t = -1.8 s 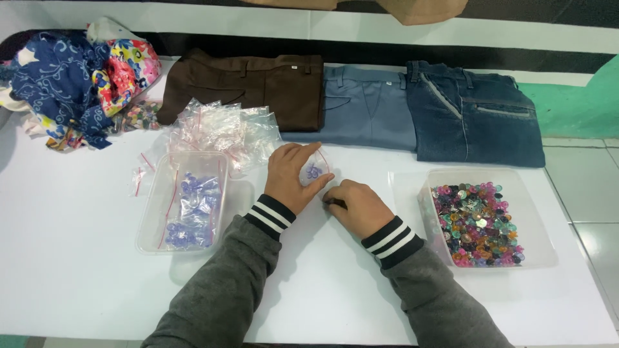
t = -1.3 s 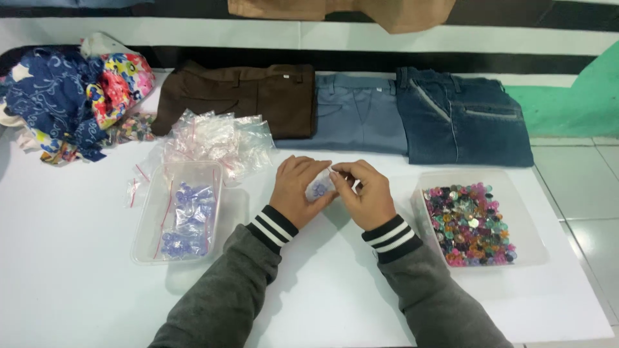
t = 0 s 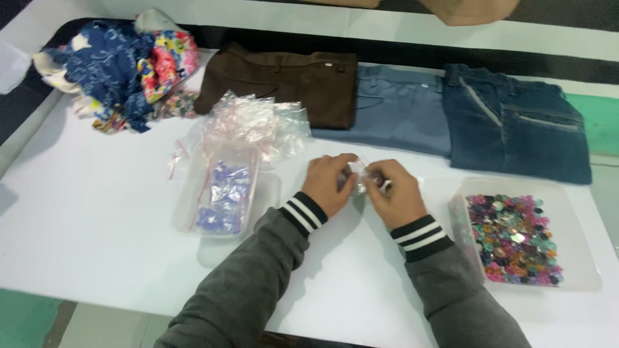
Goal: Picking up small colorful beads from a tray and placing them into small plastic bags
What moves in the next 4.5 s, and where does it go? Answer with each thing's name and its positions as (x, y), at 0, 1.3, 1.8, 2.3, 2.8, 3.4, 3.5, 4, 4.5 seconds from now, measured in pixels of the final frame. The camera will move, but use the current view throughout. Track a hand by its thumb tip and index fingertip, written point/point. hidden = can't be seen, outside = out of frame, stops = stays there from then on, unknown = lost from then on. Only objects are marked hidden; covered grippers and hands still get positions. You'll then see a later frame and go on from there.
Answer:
small zip bag of purple beads: (358, 178) (331, 191) (256, 190) (213, 166) (226, 175) stops
left hand: (354, 178)/(357, 159) (335, 201)/(316, 169) (259, 193)/(262, 179) (208, 161)/(201, 142) (208, 167)/(206, 163) (219, 173)/(212, 157) (230, 182)/(223, 161) (335, 223)/(332, 203) (413, 201)/(427, 193)
right hand: (366, 180)/(367, 169) (346, 194)/(347, 195) (285, 173)/(295, 153) (232, 174)/(231, 136) (246, 176)/(246, 164) (267, 163)/(269, 147) (289, 175)/(293, 159) (348, 221)/(353, 194) (421, 235)/(415, 232)

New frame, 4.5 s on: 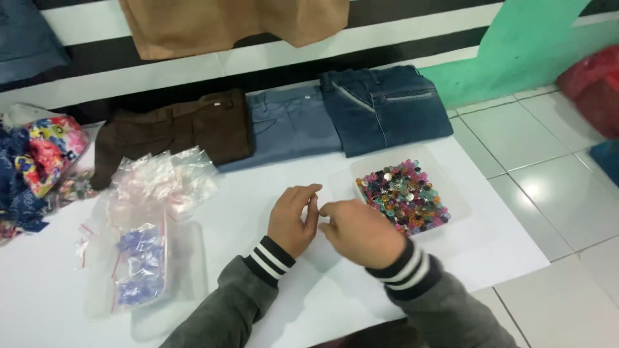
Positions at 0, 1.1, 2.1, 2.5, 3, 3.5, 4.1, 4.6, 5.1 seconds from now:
left hand: (313, 200)/(322, 188) (352, 192)/(365, 185) (355, 192)/(366, 184) (370, 188)/(374, 174) (372, 189)/(375, 179) (361, 189)/(371, 181) (361, 190)/(371, 185) (366, 191)/(370, 177) (366, 187)/(368, 175)
right hand: (326, 226)/(325, 224) (389, 195)/(385, 185) (391, 180)/(386, 176) (381, 176)/(375, 174) (388, 198)/(384, 191) (385, 207)/(380, 196) (387, 202)/(382, 198) (380, 182)/(373, 178) (377, 184)/(368, 169)

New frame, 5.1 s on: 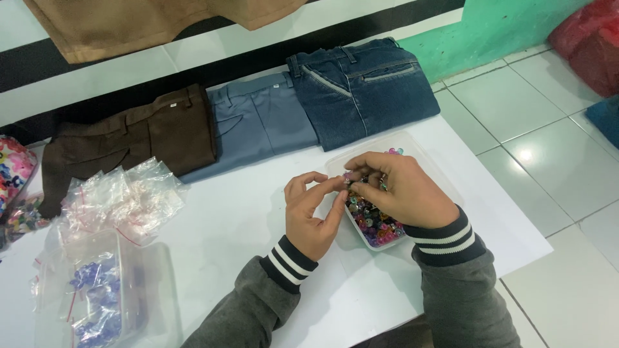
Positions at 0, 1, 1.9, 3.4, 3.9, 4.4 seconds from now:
right hand: (356, 189)/(345, 172) (375, 192)/(370, 188) (366, 201)/(360, 192) (376, 179)/(367, 172) (375, 192)/(360, 182) (378, 187)/(363, 182)

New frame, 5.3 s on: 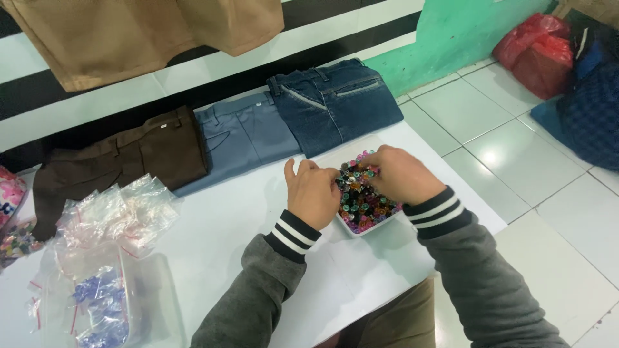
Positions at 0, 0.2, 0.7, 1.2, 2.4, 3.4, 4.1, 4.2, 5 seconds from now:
translucent purple bead: hidden hidden (332, 171) hidden (335, 172) hidden hidden hidden (229, 225)
translucent purple bead: hidden hidden hidden hidden hidden hidden (241, 204) (229, 219) (233, 222)
left hand: (333, 186)/(336, 178) (329, 191)/(335, 181) (322, 177)/(332, 167) (349, 175)/(351, 163) (332, 178)/(336, 171) (339, 181)/(340, 177) (241, 215)/(240, 206) (231, 225)/(229, 217) (228, 230)/(224, 223)
right hand: (373, 178)/(363, 167) (350, 195)/(341, 186) (348, 188)/(344, 183) (353, 166)/(343, 173) (348, 192)/(343, 185) (347, 172)/(340, 169) (250, 208)/(245, 200) (239, 219)/(233, 213) (235, 224)/(233, 217)

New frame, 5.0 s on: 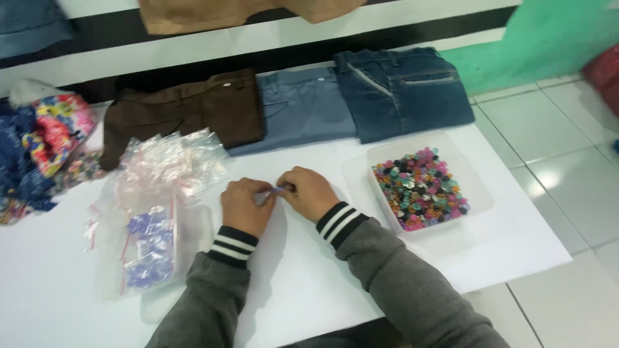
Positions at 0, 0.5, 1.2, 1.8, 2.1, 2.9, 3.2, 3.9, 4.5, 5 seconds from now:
left hand: (272, 197)/(269, 190) (272, 189)/(267, 177) (274, 183)/(276, 171) (369, 204)/(379, 199) (389, 188)/(402, 185) (384, 182)/(392, 176) (388, 186)/(399, 179) (402, 187)/(406, 178) (403, 187)/(400, 183) (392, 186)/(398, 177)
right hand: (281, 193)/(279, 185) (286, 193)/(281, 175) (293, 193)/(289, 169) (420, 181)/(437, 212) (417, 182)/(421, 202) (414, 189)/(406, 182) (438, 175)/(432, 167) (410, 184)/(398, 153) (416, 179)/(412, 168) (414, 183)/(408, 161)

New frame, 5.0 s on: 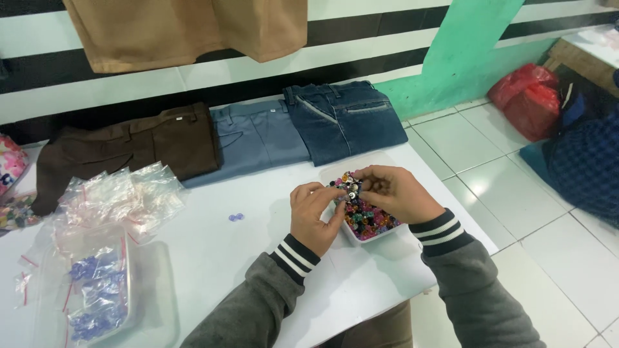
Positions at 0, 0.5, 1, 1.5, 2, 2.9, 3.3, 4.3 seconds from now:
translucent purple bead: (344, 197) (282, 212) (233, 227) (230, 226) (229, 225) (235, 225) stops
left hand: (341, 202)/(345, 194) (285, 218)/(283, 209) (233, 236)/(234, 229) (231, 235)/(229, 227) (228, 232)/(228, 227) (260, 235)/(247, 258) (322, 231)/(328, 223) (343, 212)/(353, 208)
right hand: (360, 198)/(353, 179) (285, 214)/(276, 195) (243, 229)/(238, 223) (244, 226)/(240, 223) (243, 225)/(239, 225) (274, 250)/(277, 254) (375, 188)/(374, 187) (387, 195)/(362, 192)

